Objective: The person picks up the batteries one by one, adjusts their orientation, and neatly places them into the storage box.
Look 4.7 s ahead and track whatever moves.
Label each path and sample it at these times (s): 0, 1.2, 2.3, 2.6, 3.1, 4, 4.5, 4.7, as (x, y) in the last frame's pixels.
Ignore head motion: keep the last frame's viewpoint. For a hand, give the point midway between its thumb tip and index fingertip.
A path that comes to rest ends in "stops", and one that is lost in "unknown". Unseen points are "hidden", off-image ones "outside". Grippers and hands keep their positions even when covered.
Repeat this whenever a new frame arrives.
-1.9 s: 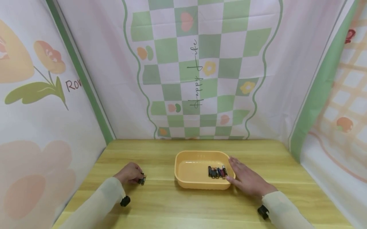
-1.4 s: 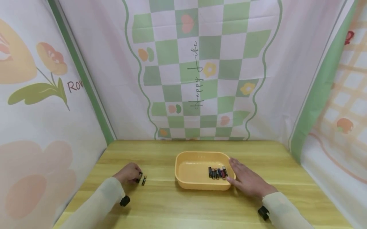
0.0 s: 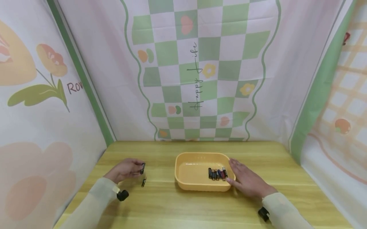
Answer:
black battery: (143, 169) (167, 164) (192, 161) (196, 163) (201, 165) (204, 173) (207, 176) (207, 175)
left hand: (151, 165) (175, 160) (201, 159) (205, 161) (210, 163) (212, 172) (214, 174) (214, 175)

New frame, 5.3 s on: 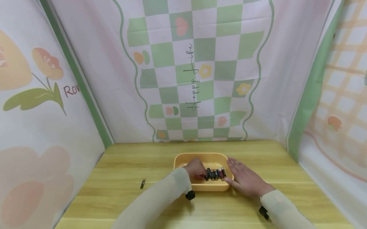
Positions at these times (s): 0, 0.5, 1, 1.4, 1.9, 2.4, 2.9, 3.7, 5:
left hand: (213, 174) (208, 172) (204, 168) (198, 165) (185, 165) (167, 169) (153, 173) (150, 181) (154, 180)

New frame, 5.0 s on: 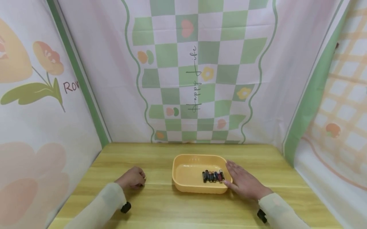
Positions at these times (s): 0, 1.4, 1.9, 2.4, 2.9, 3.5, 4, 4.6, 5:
slim black and gold battery: (143, 182) (159, 167) (166, 163) (177, 162) (186, 163) (196, 167) (200, 172) (201, 177) (202, 178)
left hand: (152, 181) (167, 165) (175, 161) (185, 160) (194, 162) (205, 167) (208, 172) (207, 177) (206, 178)

